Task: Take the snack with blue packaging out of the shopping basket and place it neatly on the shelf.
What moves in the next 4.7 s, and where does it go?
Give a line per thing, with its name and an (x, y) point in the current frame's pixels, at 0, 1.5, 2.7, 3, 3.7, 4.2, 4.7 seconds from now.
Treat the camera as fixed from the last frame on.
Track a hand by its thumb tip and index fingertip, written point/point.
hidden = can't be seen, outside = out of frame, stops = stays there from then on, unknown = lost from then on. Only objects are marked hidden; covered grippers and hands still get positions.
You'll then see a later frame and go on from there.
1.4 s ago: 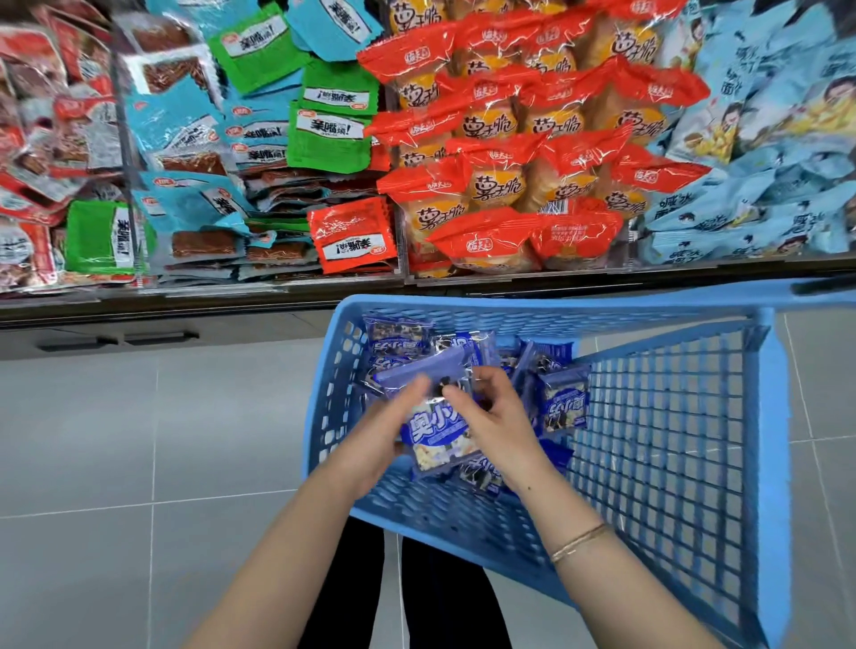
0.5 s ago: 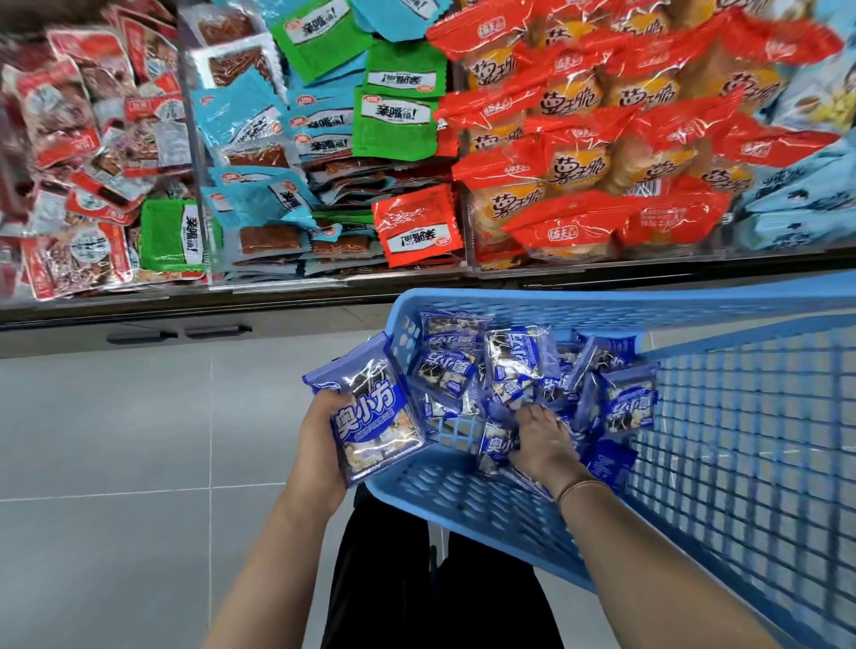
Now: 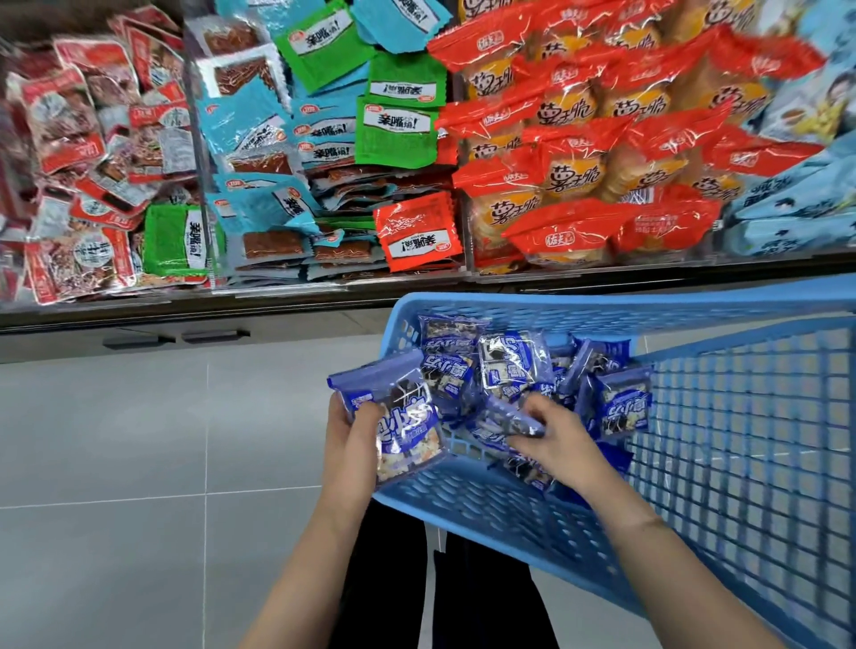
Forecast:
stack of blue snack packets: (392, 415) (413, 445) (29, 617) outside outside outside outside
blue snack packet: (530, 471) (534, 455) (531, 620) (249, 596) outside outside outside
left hand: (381, 404)/(381, 382) (417, 438)/(389, 403) outside/(13, 556) outside outside unknown
right hand: (504, 441)/(520, 427) (535, 470)/(545, 433) (544, 599)/(562, 636) (335, 548)/(280, 561) (67, 146)/(26, 99) outside outside

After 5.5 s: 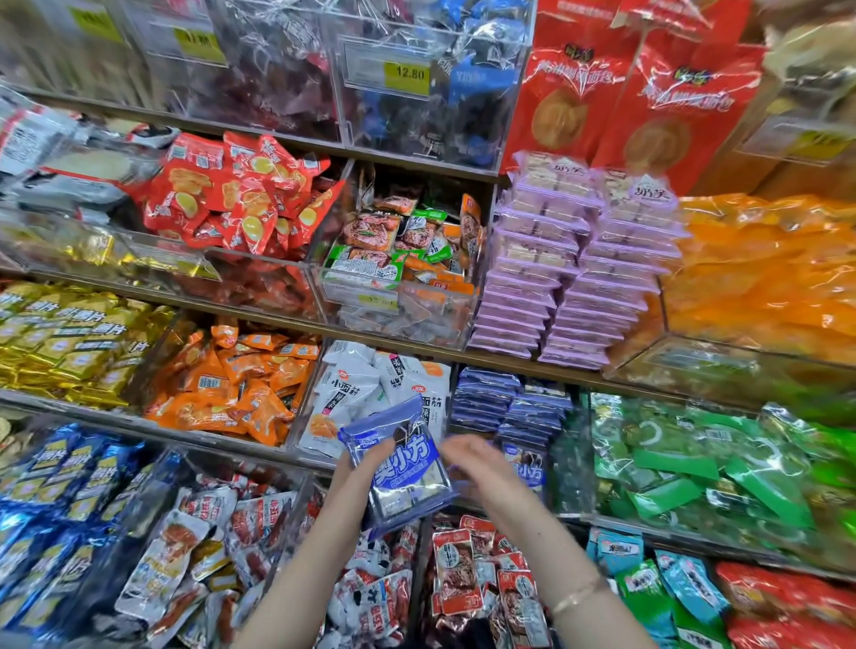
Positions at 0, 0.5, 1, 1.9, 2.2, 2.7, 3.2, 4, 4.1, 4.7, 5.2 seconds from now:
stack of blue snack packets: (399, 464) (388, 482) (384, 482) (411, 488) (387, 495) (380, 480) (375, 483) (447, 474) (473, 477) (526, 466) (526, 466)
blue snack packet: hidden (440, 447) (546, 407) (549, 397) (549, 397) hidden hidden hidden hidden hidden hidden
blue snack packet: hidden hidden hidden hidden (432, 489) (483, 458) (471, 454) stops
left hand: (390, 437)/(369, 423) (393, 437)/(354, 434) (390, 446)/(368, 445) (377, 468)/(414, 468) (395, 457)/(371, 457) (366, 467)/(341, 453) (364, 467)/(351, 455) (438, 470)/(438, 451) (457, 477)/(450, 447) (411, 520)/(407, 449) (412, 520)/(408, 448)
right hand: (430, 444)/(432, 444) (455, 467)/(454, 463) (546, 417)/(543, 419) (428, 496)/(436, 479) (447, 495)/(450, 477) (497, 469)/(503, 461) (477, 511)/(467, 509) (463, 493)/(466, 478) (485, 501)/(490, 485) (529, 509)/(522, 507) (515, 498)/(502, 499)

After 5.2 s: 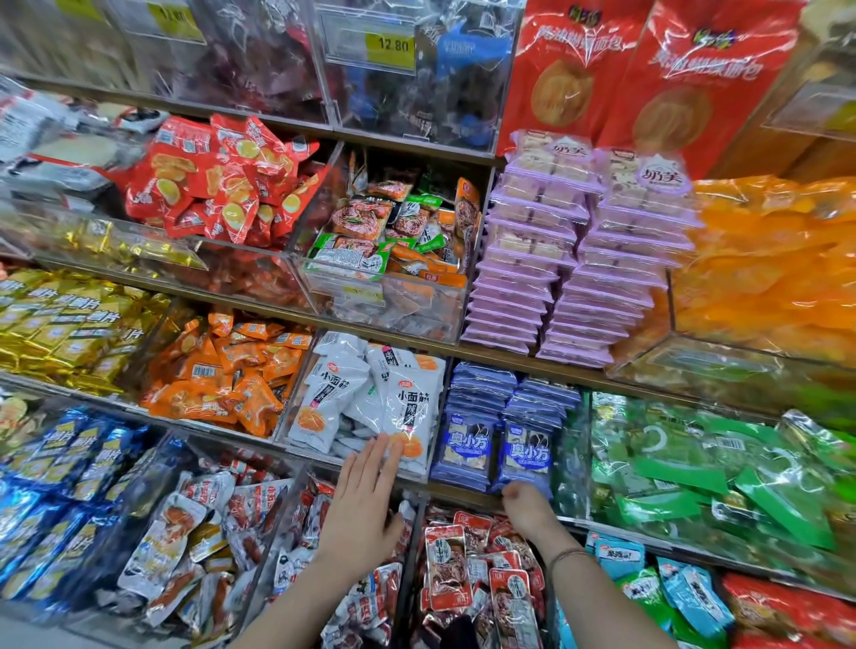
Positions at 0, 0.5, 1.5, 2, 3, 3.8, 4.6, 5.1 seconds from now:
left hand: (398, 517)/(397, 444) (434, 616)/(433, 602) outside outside outside outside outside outside
right hand: (510, 497)/(497, 497) outside outside outside outside outside outside outside

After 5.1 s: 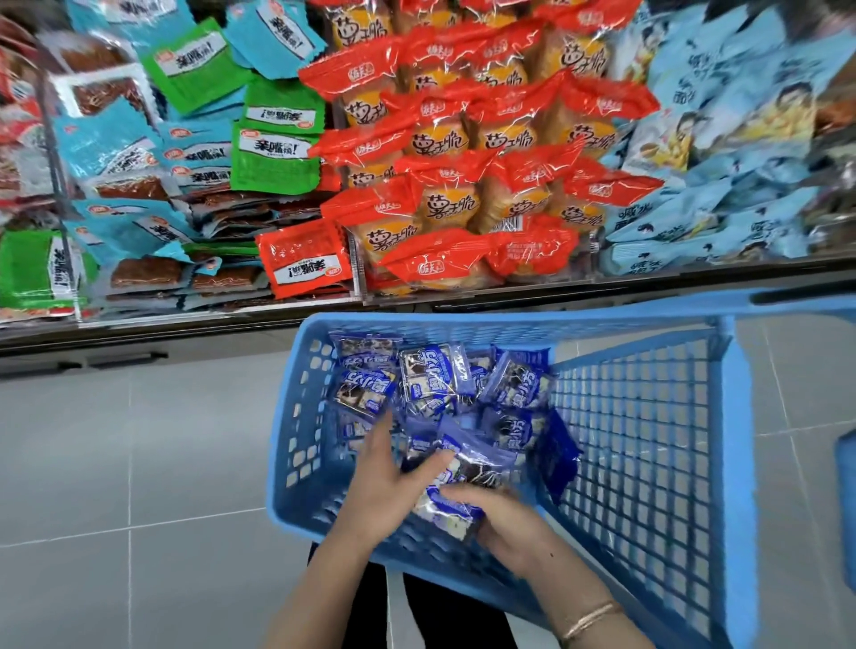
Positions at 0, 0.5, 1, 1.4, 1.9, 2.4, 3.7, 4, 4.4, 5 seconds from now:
stack of blue snack packets: (465, 479) (414, 445) (364, 435) (290, 517) outside outside outside outside outside outside
blue snack packet: (510, 431) (508, 425) (515, 411) (536, 464) (360, 520) (61, 444) outside outside stops
left hand: (455, 451)/(402, 405) (421, 431)/(380, 425) (374, 432)/(359, 427) (281, 520)/(291, 504) outside outside outside outside unknown
right hand: (434, 488)/(431, 469) (515, 437)/(511, 404) (515, 442)/(512, 414) (534, 482)/(549, 440) (388, 546)/(416, 509) (137, 494)/(148, 467) outside outside outside outside

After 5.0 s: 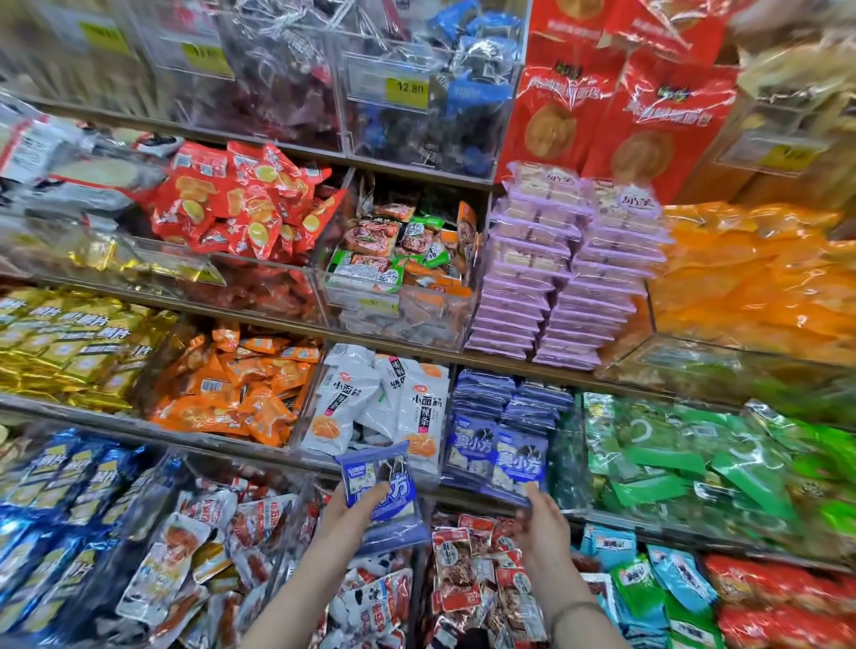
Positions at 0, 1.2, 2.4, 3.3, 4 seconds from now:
stack of blue snack packets: (383, 496) (501, 450) (531, 467) stops
blue snack packet: (518, 464) (537, 448) hidden hidden hidden
left hand: (386, 477)/(360, 465) (405, 512)/(380, 462) (443, 622)/(445, 623) outside outside
right hand: (523, 489)/(521, 487) (505, 464)/(509, 458) (548, 597)/(544, 597) outside outside

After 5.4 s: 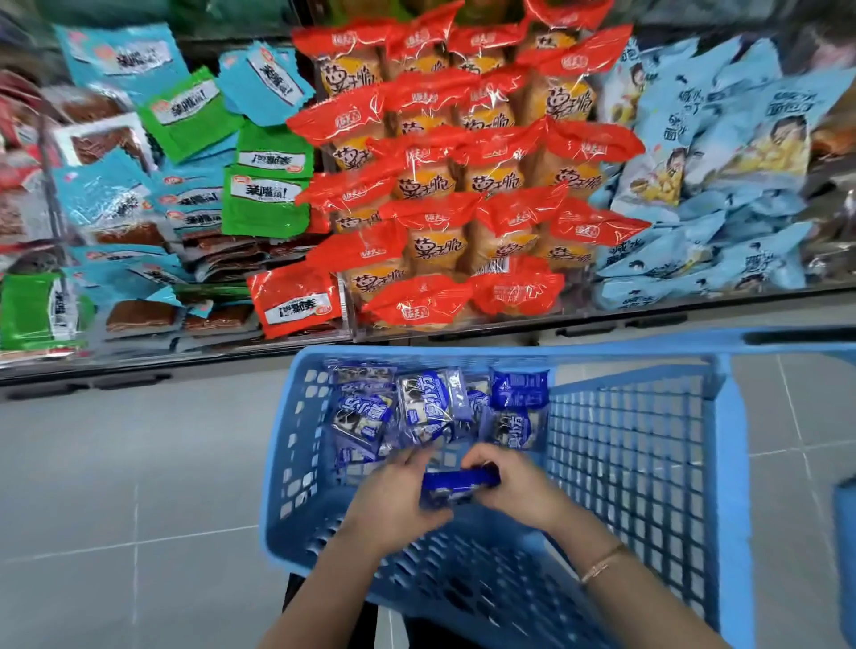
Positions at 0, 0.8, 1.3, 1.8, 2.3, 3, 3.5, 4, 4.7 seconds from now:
stack of blue snack packets: (459, 483) (400, 437) (422, 443) (376, 438) (386, 441) (407, 444) (382, 454) (358, 453) (93, 571)
blue snack packet: (512, 428) (494, 436) (435, 434) hidden hidden hidden hidden hidden hidden
blue snack packet: (519, 388) (519, 388) (519, 388) (508, 394) (522, 409) (458, 449) hidden hidden hidden
blue snack packet: hidden hidden (476, 400) (476, 400) (476, 400) (476, 400) (485, 404) (499, 422) (483, 560)
left hand: (451, 502)/(441, 443) (401, 460)/(383, 426) (435, 450)/(402, 425) (375, 435)/(338, 419) (384, 440)/(356, 426) (423, 451)/(409, 438) (385, 474)/(366, 452) (350, 475)/(335, 455) outside
right hand: (475, 496)/(462, 473) (498, 445)/(502, 444) (444, 448)/(438, 456) (525, 417)/(528, 371) (518, 428)/(536, 416) (452, 445)/(462, 430) (490, 422)/(503, 416) (491, 435)/(499, 435) (475, 591)/(491, 545)

